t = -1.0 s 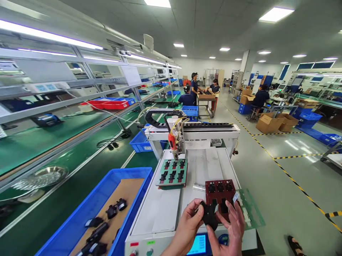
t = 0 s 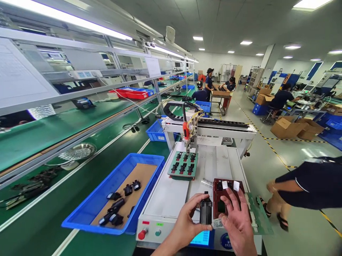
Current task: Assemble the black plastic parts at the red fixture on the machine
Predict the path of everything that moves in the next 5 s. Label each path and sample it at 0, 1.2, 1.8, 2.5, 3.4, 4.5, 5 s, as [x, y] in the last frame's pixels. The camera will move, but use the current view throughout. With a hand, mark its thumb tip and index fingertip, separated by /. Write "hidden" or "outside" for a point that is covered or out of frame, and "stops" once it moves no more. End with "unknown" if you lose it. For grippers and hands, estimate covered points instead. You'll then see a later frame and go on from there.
black plastic part: [206, 211] [209, 216] [202, 207] [214, 217] [202, 212] [203, 221] [200, 221]
black plastic part: hidden hidden [246, 208] [225, 217] [213, 211] [216, 215] [216, 223]
left hand: [213, 232]/[209, 197] [217, 236]/[211, 200] [202, 207]/[202, 196] [220, 225]/[225, 216] [216, 224]/[212, 199] [215, 226]/[215, 205] unknown
right hand: [228, 213]/[238, 190] [221, 219]/[239, 200] [243, 204]/[253, 196] [236, 195]/[251, 183] [223, 212]/[230, 194] [215, 222]/[227, 195] [224, 229]/[209, 204]

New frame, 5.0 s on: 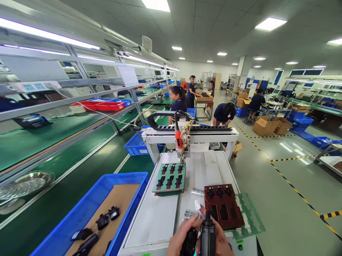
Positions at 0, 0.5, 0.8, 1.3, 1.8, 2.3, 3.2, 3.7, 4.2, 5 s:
black plastic part: [189, 239] [185, 240] [179, 238] [172, 243] [161, 242] [97, 250] hidden hidden hidden hidden
black plastic part: [208, 236] [201, 232] [196, 229] [189, 236] [176, 240] [97, 238] hidden hidden hidden hidden
black plastic part: [211, 193] [211, 193] [211, 193] [211, 193] [211, 193] [210, 193] [195, 216] [190, 221] stops
right hand: [215, 240]/[199, 216] [208, 228]/[199, 211] [210, 226]/[221, 204] [202, 229]/[214, 202] [183, 231]/[197, 199] [213, 195]/[215, 184] [204, 199]/[208, 185] [201, 221]/[202, 232] [191, 223]/[194, 234] [183, 230]/[192, 204]

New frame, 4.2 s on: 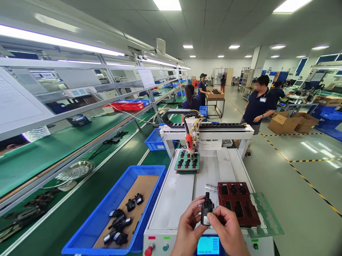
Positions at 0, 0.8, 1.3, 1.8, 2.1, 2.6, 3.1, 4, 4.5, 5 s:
black plastic part: [207, 211] [205, 212] [131, 216] hidden hidden hidden hidden hidden hidden hidden
black plastic part: [234, 188] [234, 188] [234, 188] [234, 188] [234, 188] [234, 188] [234, 188] [234, 188] [231, 192] [228, 196]
sheet of silver labels: [206, 208] [206, 208] [206, 208] [209, 212] [214, 212] [217, 206] [216, 207] hidden hidden hidden
left hand: [211, 222]/[206, 201] [204, 224]/[203, 207] [148, 206]/[142, 210] [206, 217]/[210, 208] [209, 209]/[211, 209] [214, 204]/[213, 209] [215, 204]/[214, 207] unknown
right hand: [209, 214]/[211, 225] [201, 219]/[208, 197] unknown

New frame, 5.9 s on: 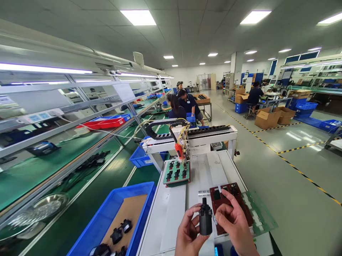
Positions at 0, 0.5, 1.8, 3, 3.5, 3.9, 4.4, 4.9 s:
black plastic part: [205, 218] [205, 217] [200, 216] [195, 212] [197, 224] [199, 221] [182, 217] [179, 221]
black plastic part: hidden hidden hidden [225, 196] [217, 214] [205, 229] [195, 216] [192, 218]
left hand: [209, 232]/[200, 210] [210, 229]/[202, 209] [194, 223]/[200, 208] [189, 219]/[202, 211] [199, 233]/[195, 218] [205, 254]/[199, 215] [192, 223]/[190, 208] [185, 230]/[187, 211]
right hand: [218, 211]/[221, 191] [210, 216]/[217, 192] [212, 213]/[220, 193] [228, 187]/[236, 176] [223, 195]/[226, 182] [211, 207]/[209, 191] [206, 215]/[207, 222] [192, 223]/[194, 230]

